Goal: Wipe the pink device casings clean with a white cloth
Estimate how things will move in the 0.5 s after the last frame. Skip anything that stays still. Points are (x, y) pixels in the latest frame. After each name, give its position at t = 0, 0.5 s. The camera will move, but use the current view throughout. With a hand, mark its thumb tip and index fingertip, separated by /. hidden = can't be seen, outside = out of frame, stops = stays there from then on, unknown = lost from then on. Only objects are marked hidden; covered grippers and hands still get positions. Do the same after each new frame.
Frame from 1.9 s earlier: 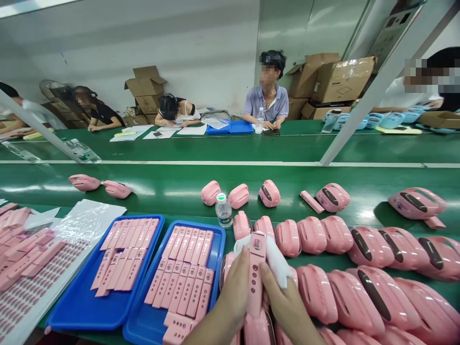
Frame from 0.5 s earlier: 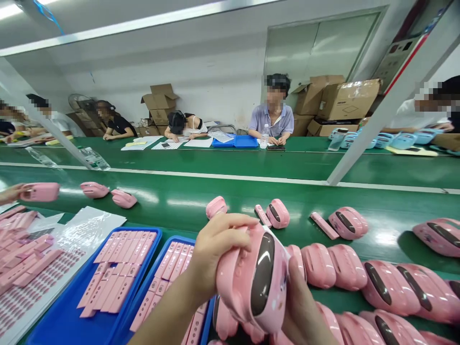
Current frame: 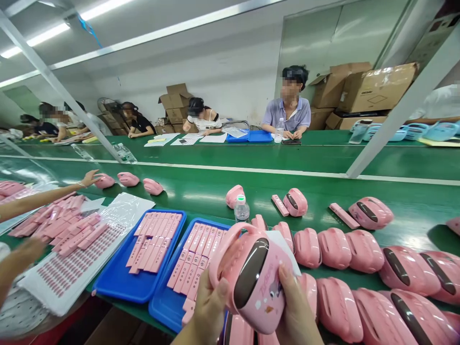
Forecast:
white cloth: (285, 253) (242, 292)
pink device casing with handle: (250, 276) (240, 263)
left hand: (224, 286)/(240, 249) (228, 268)/(240, 254)
right hand: (275, 259)/(269, 244) (250, 338)/(236, 310)

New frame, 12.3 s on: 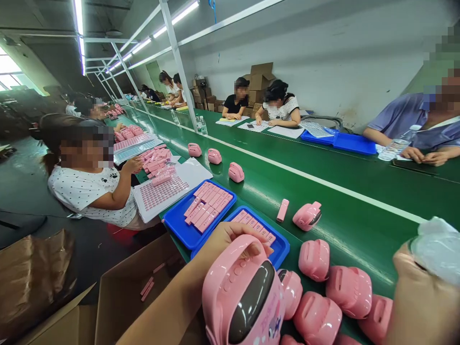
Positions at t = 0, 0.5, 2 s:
white cloth: (437, 249) (341, 209) hidden
pink device casing with handle: (243, 295) (257, 311) (303, 326)
small clear plastic bottle: hidden (316, 229) (329, 241)
left hand: (268, 250)/(266, 244) (275, 256)/(260, 255) (336, 263)/(307, 263)
right hand: (449, 239)/(433, 218) (342, 215)/(346, 209) unknown

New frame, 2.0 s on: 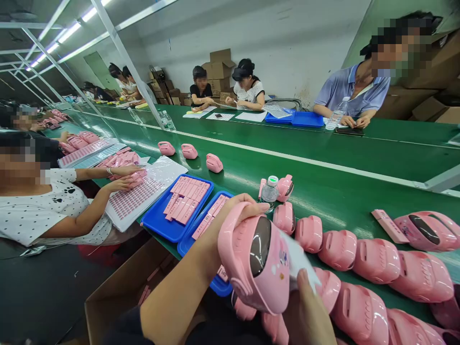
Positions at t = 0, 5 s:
pink device casing with handle: (255, 257) (293, 228)
left hand: (274, 205)/(257, 214) (255, 184)/(269, 185)

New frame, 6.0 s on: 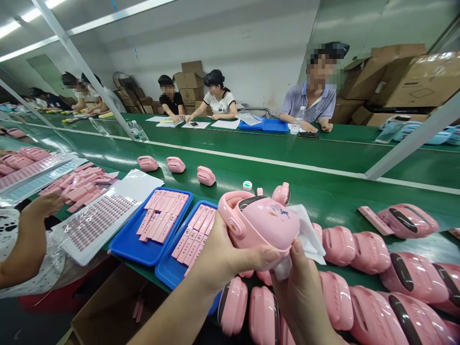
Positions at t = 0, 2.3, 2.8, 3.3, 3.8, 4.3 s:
white cloth: (305, 240) (266, 281) (294, 242) (314, 214) (292, 247) (296, 244)
pink device casing with handle: (260, 225) (232, 234) (247, 245) (254, 249) (252, 249) (260, 252)
left hand: (281, 252)/(250, 200) (229, 205)/(242, 210) (217, 204)/(228, 206) (223, 206)/(235, 211) (222, 209)/(233, 213) (231, 211)/(239, 214)
right hand: (287, 237)/(285, 215) (274, 273)/(254, 268) unknown

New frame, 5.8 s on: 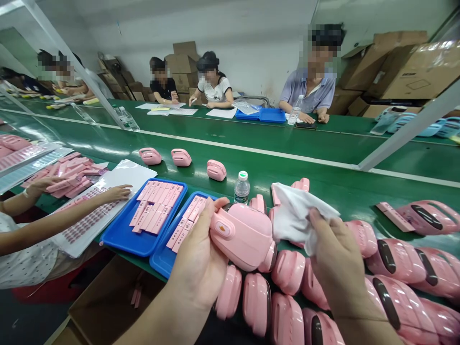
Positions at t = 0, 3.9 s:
white cloth: (298, 216) (220, 266)
pink device casing with handle: (243, 236) (207, 221)
left hand: (214, 199)/(224, 202) (209, 217)/(221, 220)
right hand: (303, 215)/(291, 208) (228, 282)/(215, 247)

